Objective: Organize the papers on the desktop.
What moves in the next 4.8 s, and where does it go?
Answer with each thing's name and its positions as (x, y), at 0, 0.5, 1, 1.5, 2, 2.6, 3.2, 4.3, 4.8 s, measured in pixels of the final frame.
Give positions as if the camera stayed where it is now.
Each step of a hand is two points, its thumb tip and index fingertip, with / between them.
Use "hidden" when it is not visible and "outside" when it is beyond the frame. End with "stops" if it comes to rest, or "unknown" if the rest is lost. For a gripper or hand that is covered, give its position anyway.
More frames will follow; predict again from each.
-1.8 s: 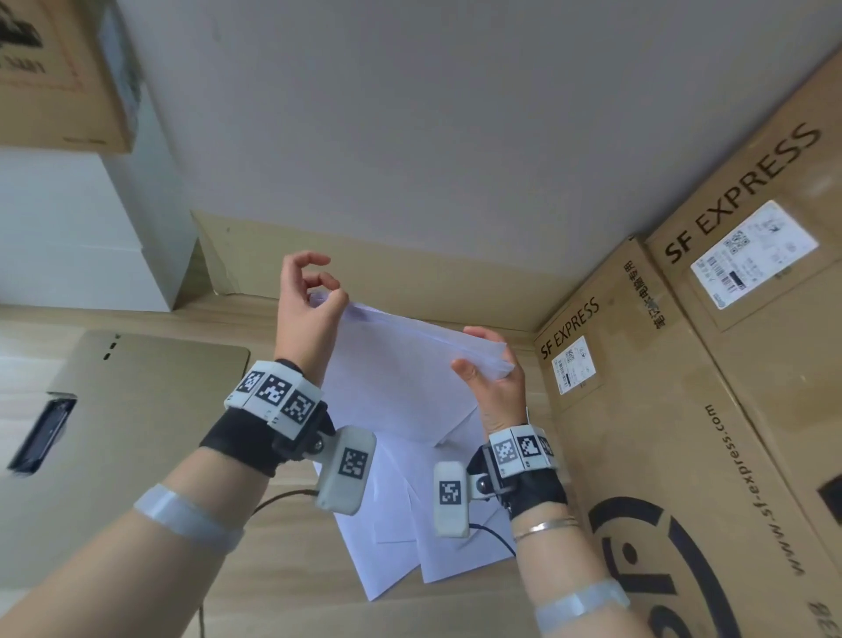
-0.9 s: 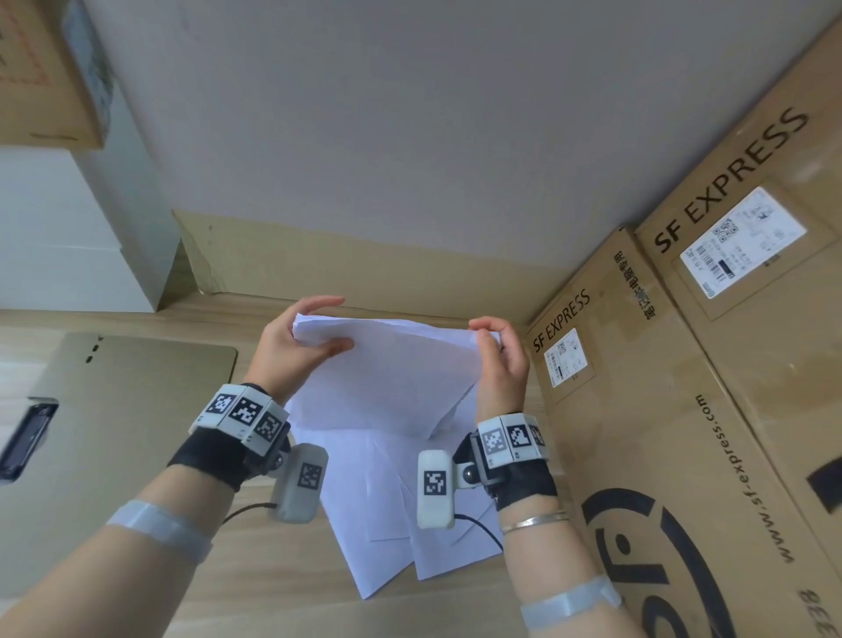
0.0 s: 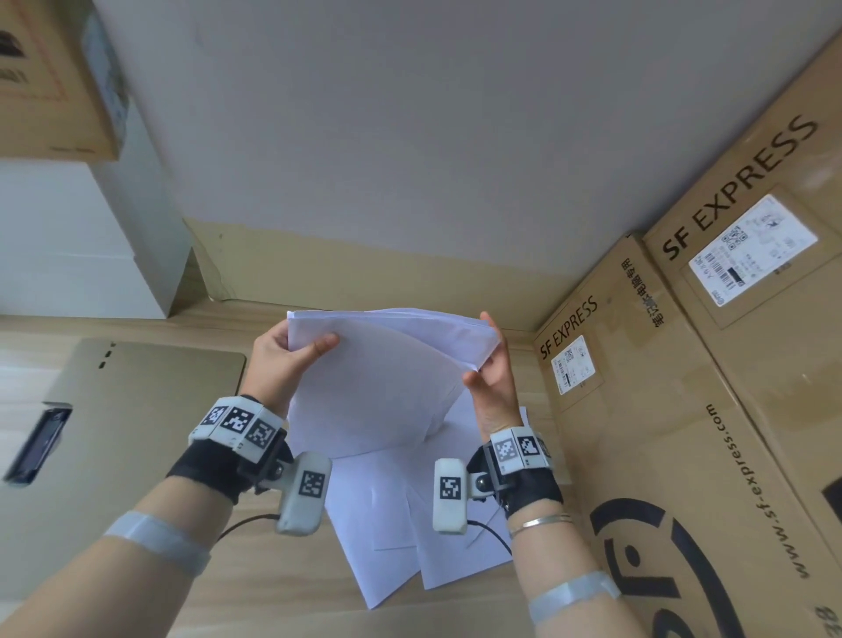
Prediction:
stack of white paper: (382, 378) (383, 378) (379, 394) (390, 381) (348, 413) (343, 423) (334, 445) (315, 451) (312, 449)
few white sheets: hidden hidden (449, 379) (449, 379) (451, 449) (457, 451) (483, 435) hidden hidden
few white sheets: (382, 529) (382, 529) (382, 529) (382, 529) (382, 529) (382, 529) (382, 529) (422, 455) (427, 449)
left hand: (337, 337)/(329, 326) (353, 365)/(333, 338) (339, 404)/(339, 383) (344, 405)/(343, 402) (308, 433)/(298, 437) (307, 439)/(291, 447) (294, 464)/(282, 466) (268, 456)/(265, 453) (263, 452)/(264, 446)
right hand: (449, 370)/(468, 314) (418, 391)/(433, 377) (404, 419)/(418, 420) (413, 418)/(422, 420) (458, 445)/(481, 409) (476, 475)/(500, 467) (534, 440)/(532, 436) (453, 447)/(451, 397) (449, 416)/(464, 398)

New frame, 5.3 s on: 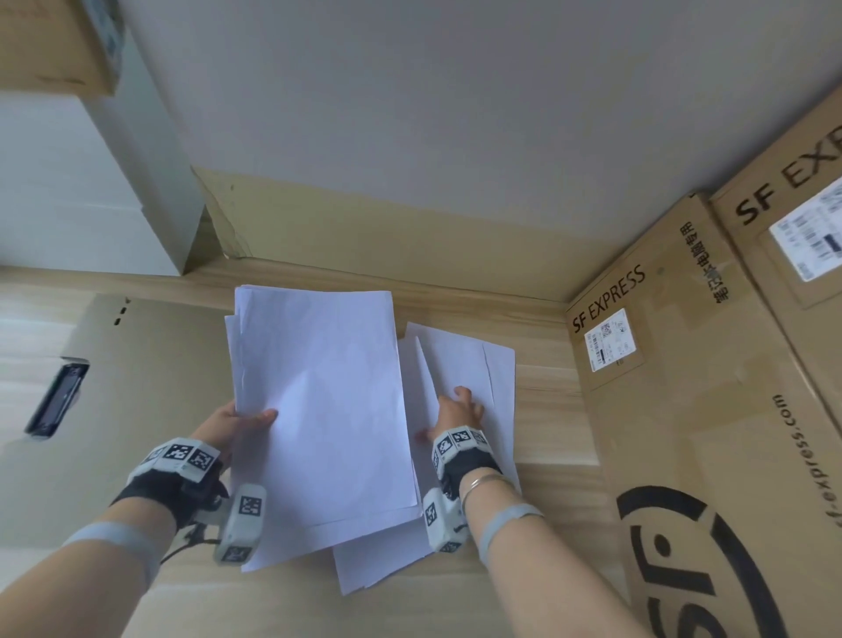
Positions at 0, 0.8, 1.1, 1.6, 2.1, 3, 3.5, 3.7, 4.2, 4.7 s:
stack of white paper: (324, 418) (337, 433) (340, 437) (358, 447) (348, 435) (346, 427) (340, 438) (358, 442) (380, 367) (387, 336)
few white sheets: (428, 447) (454, 429) (486, 417) (387, 444) hidden hidden hidden hidden hidden hidden
few white sheets: (480, 371) (480, 371) (480, 371) (480, 371) (466, 422) (471, 425) (462, 428) (387, 444) hidden hidden
left hand: (273, 418)/(276, 409) (290, 434)/(294, 430) (290, 439)/(290, 433) (306, 438)/(297, 435) (296, 437)/(294, 426) (295, 427)/(297, 417) (295, 437)/(292, 424) (305, 426)/(299, 423) (343, 398)/(331, 375) (338, 295)/(316, 241)
right hand: (418, 436)/(437, 409) (478, 438)/(491, 413) (544, 413)/(542, 403) (454, 424)/(453, 411) (478, 431)/(507, 411) (507, 427)/(523, 420) (511, 416)/(516, 414) (440, 424)/(445, 417) (432, 379)/(448, 376) (432, 327)/(479, 280)

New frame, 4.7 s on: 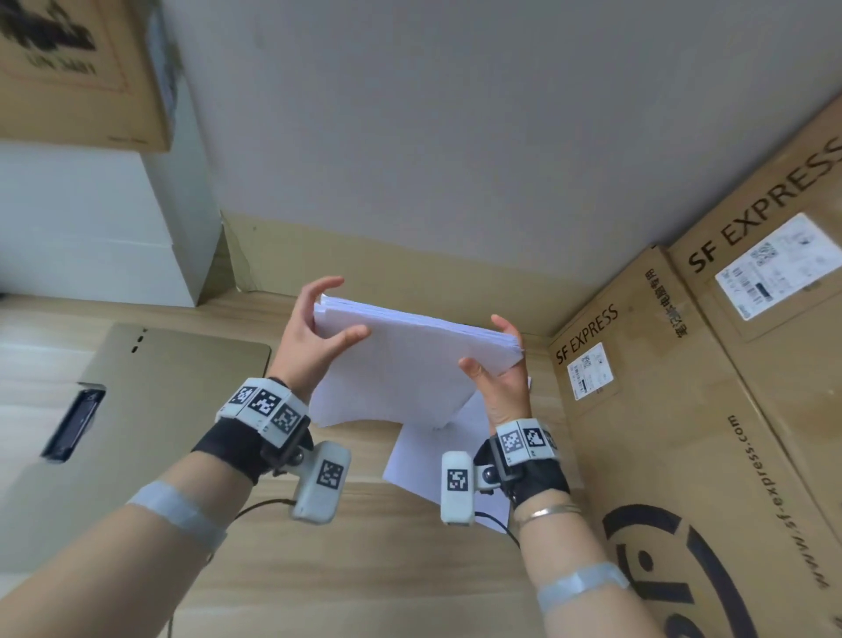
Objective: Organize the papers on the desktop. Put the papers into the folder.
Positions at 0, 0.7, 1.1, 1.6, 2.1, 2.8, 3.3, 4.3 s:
stack of white paper: (405, 362) (400, 363) (402, 369) (366, 426) (354, 437) (359, 433) (402, 354) (352, 408)
white paper sheet: (441, 447) (441, 447) (441, 447) (478, 422) (498, 410) hidden hidden hidden
left hand: (367, 326)/(347, 280) (360, 373)/(350, 351) (358, 391)/(351, 386) (328, 431)/(310, 433) (319, 445)/(296, 448) (326, 448)/(314, 443) (360, 381)/(354, 351) (316, 415)/(304, 413)
right hand: (445, 354)/(482, 315) (422, 390)/(441, 381) (429, 406)/(436, 404) (466, 459)/(515, 434) (537, 430)/(543, 438) (399, 445)/(423, 414) (453, 367)/(459, 348) (394, 413)/(405, 409)

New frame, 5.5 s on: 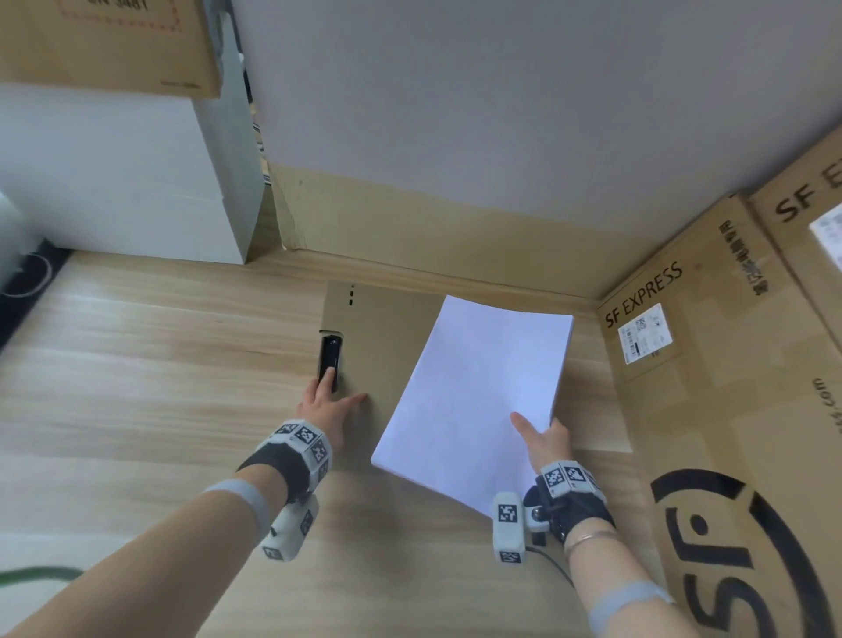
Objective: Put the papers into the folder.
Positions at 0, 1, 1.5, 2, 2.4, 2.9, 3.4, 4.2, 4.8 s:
stack of white paper: (480, 397) (457, 377) (432, 397) (411, 374) (399, 373) (388, 375) (390, 377) (397, 382) (417, 405)
olive-gold clip folder: (388, 375) (307, 383) (297, 386) (277, 359) stops
left hand: (334, 429)/(366, 391) (257, 461)/(269, 462) (289, 417)/(284, 418) (337, 365)/(321, 360) (325, 361)/(319, 340) (321, 359)/(332, 336) (324, 368)/(339, 347) (334, 379)/(346, 353) (270, 389)/(266, 365)
right hand: (514, 416)/(526, 417) (489, 398)/(496, 397) (464, 412)/(474, 409) (439, 383)/(452, 386) (436, 380)/(448, 379) (423, 378)/(431, 375) (423, 380)/(431, 375) (450, 388)/(451, 385) (474, 410)/(477, 404)

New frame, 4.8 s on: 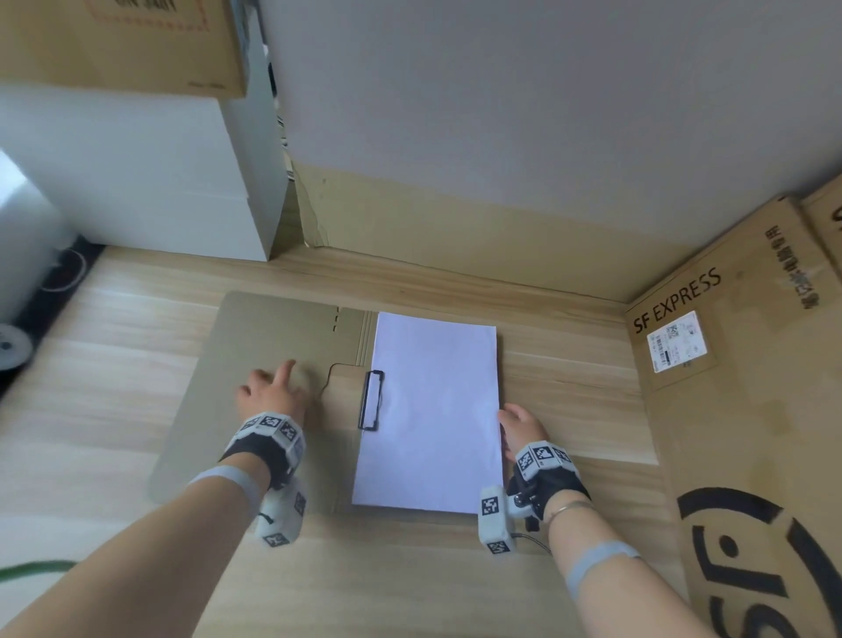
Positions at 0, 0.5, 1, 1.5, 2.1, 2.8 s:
olive-gold clip folder: (316, 401) (307, 409) (369, 411) (436, 397) (437, 407) (373, 337)
left hand: (291, 388)/(288, 363) (218, 397)/(223, 373) (406, 339)/(406, 345) (495, 429)/(501, 420) (396, 391)/(376, 361) (313, 335)/(300, 341)
right hand: (494, 415)/(496, 408) (498, 414)/(503, 405) (506, 423)/(509, 414) (549, 441)/(545, 440) (500, 419)/(499, 410) (424, 387)/(438, 401)

